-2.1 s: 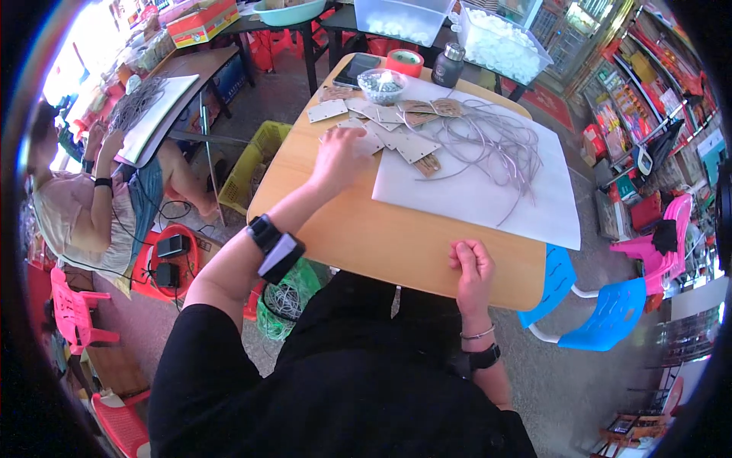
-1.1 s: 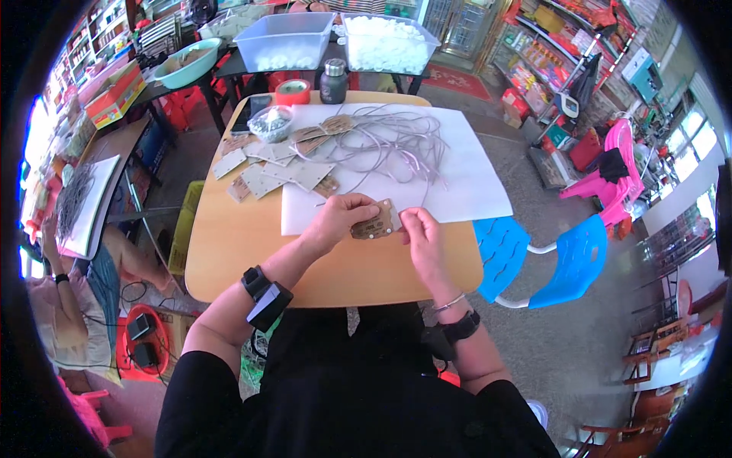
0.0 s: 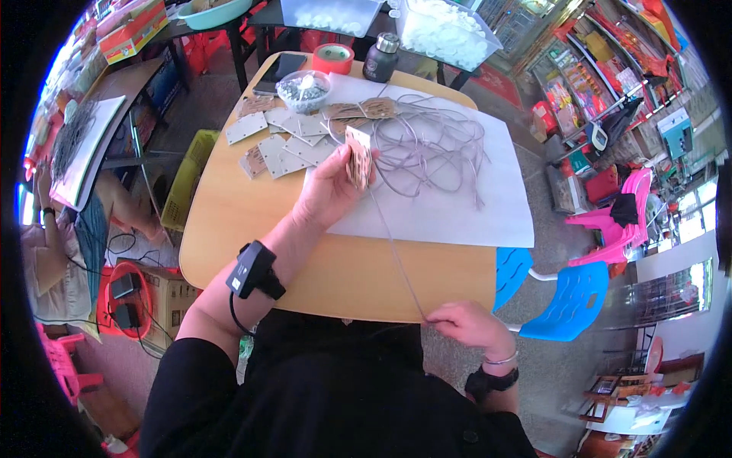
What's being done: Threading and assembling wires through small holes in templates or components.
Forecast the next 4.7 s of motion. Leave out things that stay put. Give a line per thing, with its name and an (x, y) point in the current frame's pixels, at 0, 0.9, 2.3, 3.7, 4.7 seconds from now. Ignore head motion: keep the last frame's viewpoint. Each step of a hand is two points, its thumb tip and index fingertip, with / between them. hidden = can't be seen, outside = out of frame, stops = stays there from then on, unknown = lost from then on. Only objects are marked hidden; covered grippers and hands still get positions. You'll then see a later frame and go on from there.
brown printed card with punched holes: (358, 158) (328, 177) (376, 292) (378, 194) (376, 200)
thin grey cord: (392, 244) (370, 224) (412, 225) (373, 279) (372, 280)
left hand: (344, 150)/(363, 146) (319, 164)/(331, 177) (382, 287)/(382, 288) (379, 176)/(382, 177) (379, 183)/(382, 187)
right hand: (434, 322)/(429, 316) (420, 187)/(418, 180) (440, 158)/(433, 156) (401, 181)/(395, 178) (395, 179)/(391, 180)

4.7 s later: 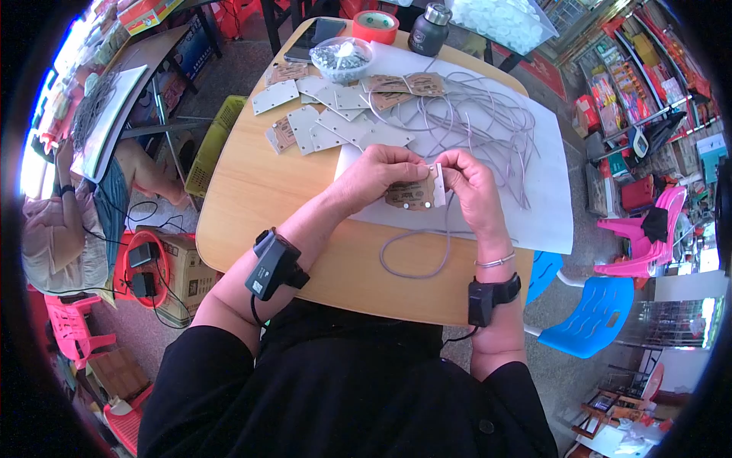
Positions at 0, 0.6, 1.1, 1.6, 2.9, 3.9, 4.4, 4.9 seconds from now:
brown printed card with punched holes: (416, 188) (415, 188) (415, 188) (415, 188) (401, 253) (402, 252) (430, 227) (447, 228)
thin grey cord: (403, 275) (405, 283) (403, 284) (404, 284) (481, 235) (496, 238) (509, 240) (454, 264)
left hand: (421, 169)/(424, 173) (423, 169)/(424, 174) (422, 170)/(425, 173) (421, 169)/(424, 172) (413, 247)/(413, 243) (417, 251)/(415, 243) (434, 223)/(435, 215) (449, 215)/(445, 220)
right hand: (440, 168)/(435, 168) (440, 168)/(435, 168) (439, 169)/(435, 170) (441, 167)/(436, 166) (557, 215)/(552, 213) (570, 239)/(570, 237) (598, 224)/(595, 219) (461, 228)/(465, 222)

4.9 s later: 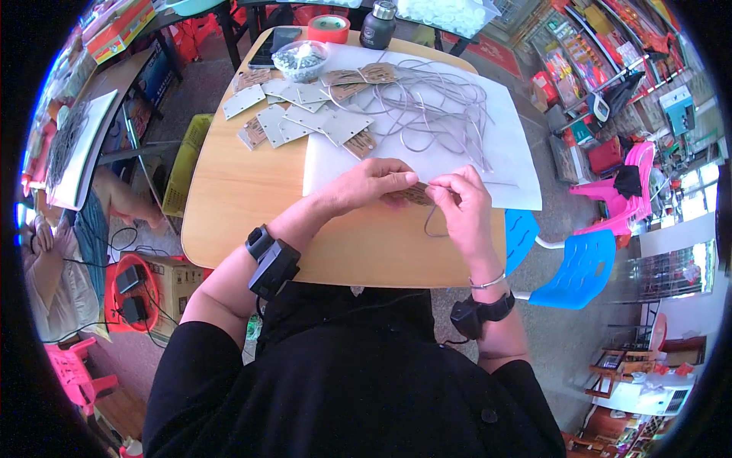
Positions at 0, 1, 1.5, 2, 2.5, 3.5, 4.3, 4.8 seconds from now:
brown printed card with punched holes: (415, 194) (414, 191) (408, 176) (418, 190) (423, 203) (423, 212) (418, 210) (415, 197)
thin grey cord: (428, 226) (416, 246) (419, 235) (429, 206) (426, 237) (421, 242) (417, 241) (421, 227)
left hand: (414, 180)/(412, 188) (404, 191)/(412, 186) (389, 170)/(400, 177) (403, 184)/(401, 188) (409, 192)/(411, 197) (408, 202)/(409, 206) (407, 202)/(407, 205) (406, 190)/(410, 190)
right hand: (428, 191)/(431, 186) (425, 182)/(428, 187) (452, 186)/(443, 172) (444, 165)/(434, 154) (428, 188)/(422, 188) (423, 198)/(416, 202) (420, 195)/(415, 201) (429, 183)/(422, 174)

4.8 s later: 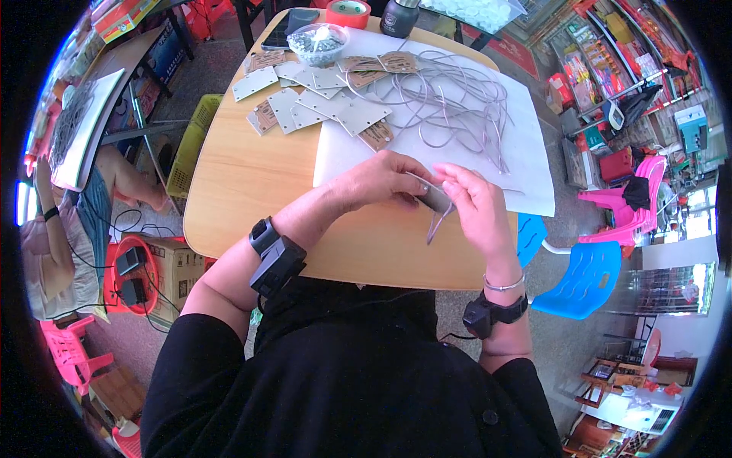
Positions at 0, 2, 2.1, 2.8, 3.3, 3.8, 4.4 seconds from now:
brown printed card with punched holes: (432, 196) (431, 150) (427, 145) (433, 152) (428, 144) (430, 142) (430, 150)
thin grey cord: (436, 228) (402, 161) (397, 160) (419, 166) (415, 160) (399, 177) (408, 187)
left hand: (423, 188)/(427, 187) (412, 145)/(418, 144) (408, 139)/(418, 138) (413, 147)/(420, 146) (408, 137)/(418, 132) (408, 135)/(420, 133) (412, 141)/(420, 140)
right hand: (448, 183)/(442, 173) (366, 230)/(362, 225) (426, 184)/(422, 180) (442, 175)/(450, 168) (401, 179)/(404, 180) (459, 164)/(452, 166) (449, 168)/(451, 159)

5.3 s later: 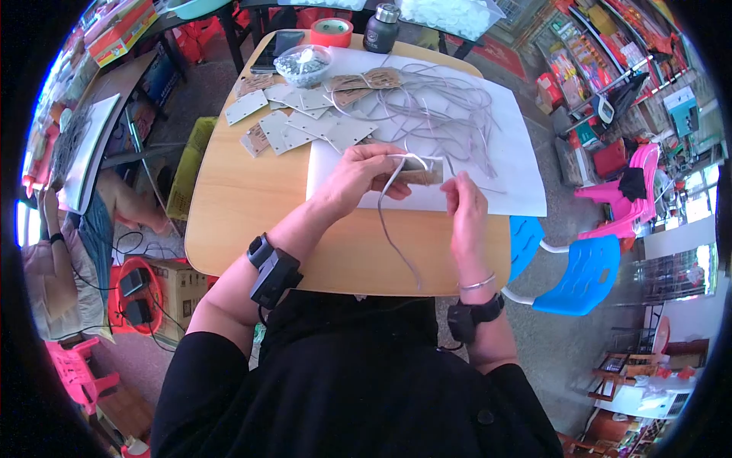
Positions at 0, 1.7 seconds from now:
brown printed card with punched holes: (419, 171) (412, 194)
thin grey cord: (385, 190) (516, 198)
left hand: (395, 158)/(408, 159) (402, 181)/(403, 179)
right hand: (447, 180)/(435, 187) (607, 223)/(601, 200)

